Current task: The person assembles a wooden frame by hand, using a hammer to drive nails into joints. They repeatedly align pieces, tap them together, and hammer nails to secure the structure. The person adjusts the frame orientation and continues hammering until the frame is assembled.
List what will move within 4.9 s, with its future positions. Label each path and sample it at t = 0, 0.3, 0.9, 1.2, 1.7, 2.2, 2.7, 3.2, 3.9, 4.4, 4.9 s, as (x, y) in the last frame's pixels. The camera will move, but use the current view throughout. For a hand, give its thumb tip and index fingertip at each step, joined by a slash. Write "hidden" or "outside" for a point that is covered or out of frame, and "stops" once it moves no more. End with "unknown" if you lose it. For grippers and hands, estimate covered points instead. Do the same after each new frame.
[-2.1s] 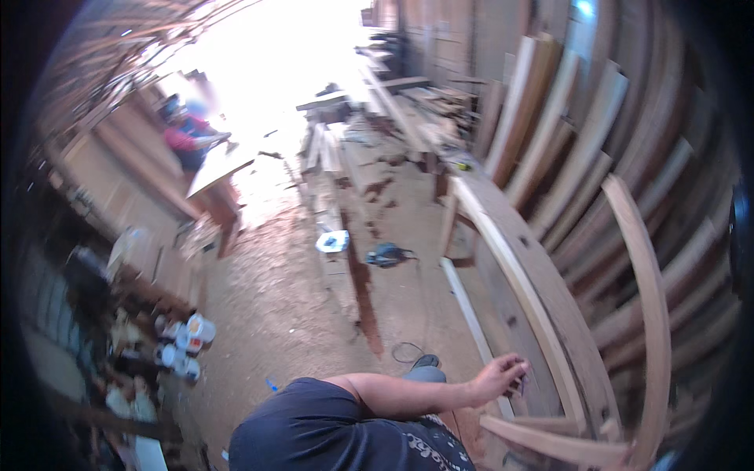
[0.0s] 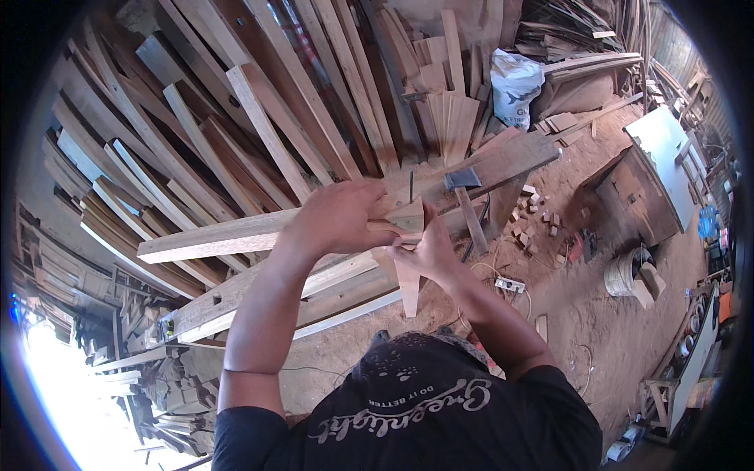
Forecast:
hatchet-style hammer with wooden handle: (465, 195) (465, 195) (496, 166) (429, 101) (417, 173) (469, 50) (440, 128) (441, 152) outside (471, 29) (468, 166)
left hand: (398, 234)/(385, 188) (391, 238)/(376, 195) (382, 237)/(368, 197) (389, 234)/(368, 202) (384, 238)/(366, 209) (381, 237)/(365, 208) (382, 240)/(366, 208) (383, 247)/(366, 216) (370, 237)/(357, 207) (367, 234)/(357, 209) (374, 237)/(357, 204)
right hand: (389, 241)/(408, 199) (444, 222)/(461, 194) (490, 195)/(492, 181) (459, 138)/(462, 90) (447, 186)/(458, 136) (481, 103)/(490, 56) (463, 169)/(476, 122) (460, 190)/(477, 159) (468, 19)/(483, 0) (443, 123)/(458, 92) (460, 184)/(469, 181)

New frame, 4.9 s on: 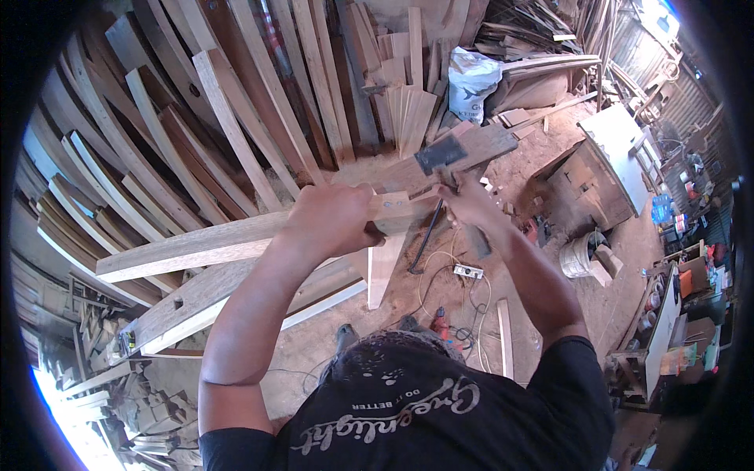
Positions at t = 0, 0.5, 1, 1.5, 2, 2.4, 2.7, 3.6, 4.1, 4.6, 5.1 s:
L-shaped wooden frame: (266, 232) (333, 201) (312, 214) (285, 219) (273, 256) (282, 229) (291, 225) (275, 246) (273, 252) (274, 255) (292, 243)
hatchet-style hammer with wooden handle: (448, 171) (448, 158) (447, 174) (447, 174) (448, 170) (387, 234) (374, 233) (359, 258) (355, 248) (358, 245) (366, 216)
left hand: (375, 240)/(356, 208) (336, 236)/(310, 196) (316, 242)/(296, 209) (296, 251)/(267, 223) (283, 284)/(263, 243) (294, 259)/(264, 228) (307, 254)/(277, 222) (293, 274)/(256, 246) (288, 285)/(252, 251) (286, 288)/(249, 253) (310, 272)/(273, 236)
right hand: (440, 187)/(447, 185) (437, 181)/(446, 160) (338, 240)/(344, 214) (317, 248)/(320, 223) (431, 184)/(437, 191) (375, 258)/(371, 262) (370, 262)/(366, 261) (350, 291)/(360, 293) (351, 276)/(357, 279) (347, 279)/(356, 278) (337, 276)/(347, 246)

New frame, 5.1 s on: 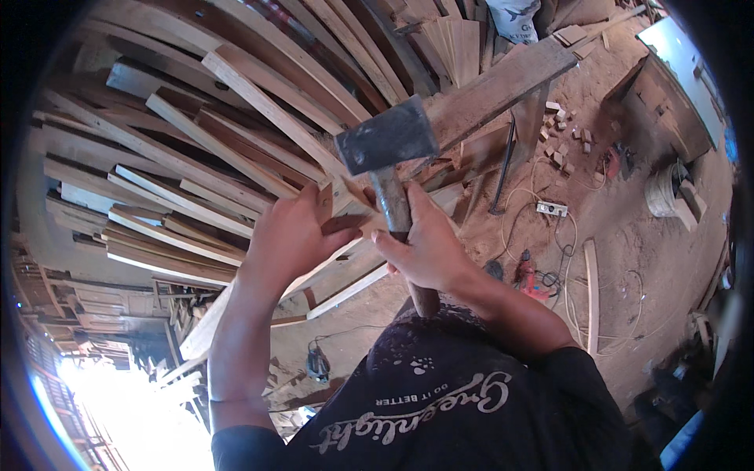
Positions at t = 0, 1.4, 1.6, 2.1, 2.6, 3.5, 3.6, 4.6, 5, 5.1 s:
L-shaped wooden frame: (330, 206) (342, 181) (325, 194) (334, 214) (325, 219) (333, 210) (335, 211) (315, 218) stops
hatchet-style hammer with wooden handle: (389, 165) (438, 123) (430, 125) (460, 188) (446, 193) (427, 136) (429, 131) (409, 128) (398, 125) (394, 113)
left hand: (352, 233)/(312, 203) (336, 223)/(313, 176) (329, 233)/(297, 208) (330, 254)/(292, 235) (323, 257)/(290, 239) (346, 243)/(307, 216) (346, 243)/(307, 216) (303, 259)/(275, 233) (303, 260)/(270, 240) (307, 259)/(271, 241)
right hand: (378, 233)/(389, 199) (406, 179)/(411, 147) (411, 178)/(418, 158) (448, 226)/(453, 234) (441, 227)/(441, 236) (409, 196)/(420, 152) (410, 192)/(420, 151) (399, 184)/(410, 149) (395, 179)/(410, 146) (403, 162)/(424, 137)

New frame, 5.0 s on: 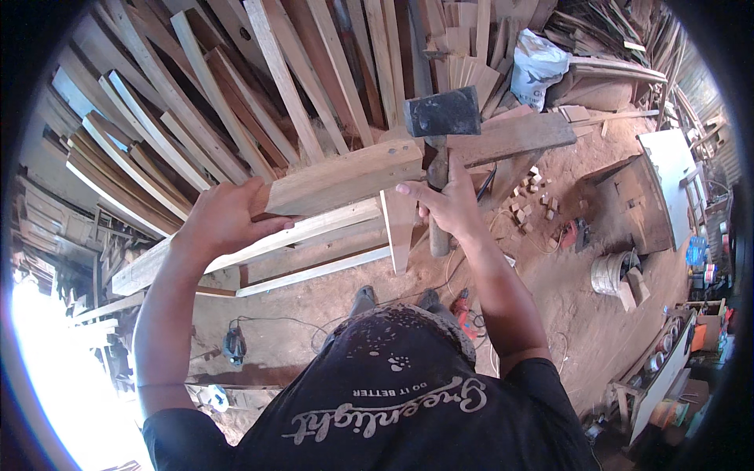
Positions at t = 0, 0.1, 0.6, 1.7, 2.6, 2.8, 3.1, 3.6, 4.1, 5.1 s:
L-shaped wooden frame: (309, 191) (309, 192) (311, 189) (313, 191) (314, 187) (296, 198) (286, 204) (276, 220) (238, 246) (258, 158)
hatchet-style hammer with wooden handle: (441, 137) (447, 125) (413, 131) (413, 123) (485, 154) (483, 143) (483, 149) stops
left hand: (289, 225)/(258, 196) (294, 227)/(258, 197) (294, 228)/(255, 207) (294, 235)/(260, 209) (276, 235)/(248, 204) (260, 251)/(230, 219) (250, 260)/(221, 231) (255, 265)/(223, 236) (224, 284)/(199, 266) (235, 186)/(220, 174)
right hand: (406, 181)/(425, 158) (424, 168)/(442, 155) (440, 158)/(459, 138) (445, 160)/(471, 148) (471, 158)/(483, 152) (472, 154)/(484, 143) (441, 172)/(449, 146) (367, 229)/(371, 200) (328, 256)/(335, 231) (378, 249)/(397, 230)

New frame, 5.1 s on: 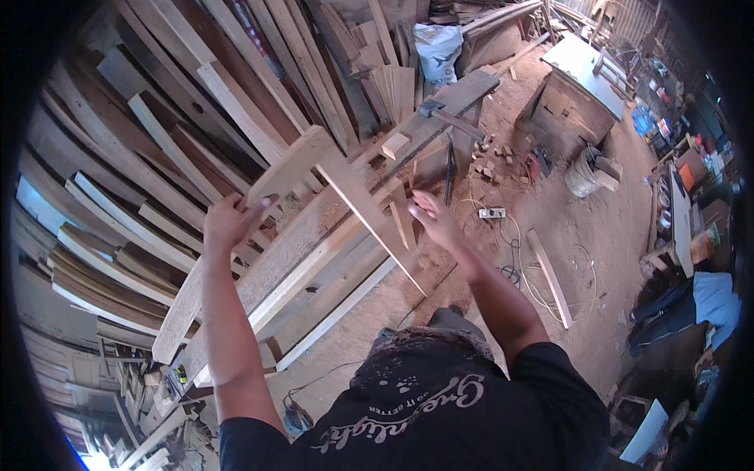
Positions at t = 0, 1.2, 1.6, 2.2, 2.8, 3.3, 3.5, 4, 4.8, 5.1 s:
L-shaped wooden frame: (283, 174) (304, 263) (251, 290) (353, 159) (392, 430) (289, 349) (272, 241) (408, 178) (390, 169) (390, 161)
left hand: (271, 203)/(245, 208) (284, 282)/(245, 277) (244, 317)/(194, 312) (359, 363)/(370, 351) unknown
right hand: (414, 214)/(418, 197) (410, 258)/(397, 272) (354, 283)/(338, 257) (365, 163)/(323, 194) (350, 338)/(344, 369) (446, 279)/(437, 296) (522, 272)/(512, 280) (552, 332)/(538, 340) (519, 324)/(512, 334) (511, 324)/(506, 332)

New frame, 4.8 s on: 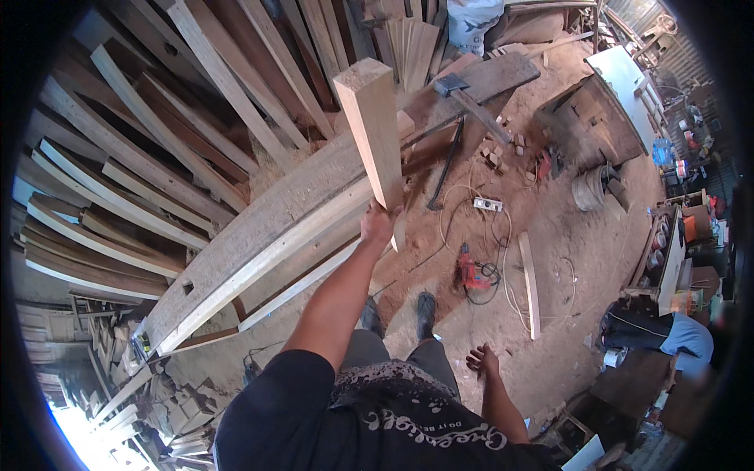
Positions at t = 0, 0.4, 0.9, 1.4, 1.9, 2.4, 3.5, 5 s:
L-shaped wooden frame: (379, 147) (381, 139) (367, 159) stops
short wooden plank: (530, 285) (530, 285) (530, 285) (530, 285) (530, 285) (534, 279) (540, 308) (363, 306)
left hand: (402, 208)/(378, 203) (405, 213)/(387, 215) (326, 68)/(322, 24) (311, 56)/(322, 46) (258, 220)/(234, 215) (463, 371)/(429, 373) (492, 346)/(481, 333) (444, 415)/(410, 375)
right hand: (486, 342)/(477, 347) (478, 341)/(471, 345) (478, 342)/(473, 343) (475, 377)/(481, 377) (531, 333)/(533, 337) (528, 307)/(534, 306) (530, 365)/(545, 357) (447, 384)/(461, 356)

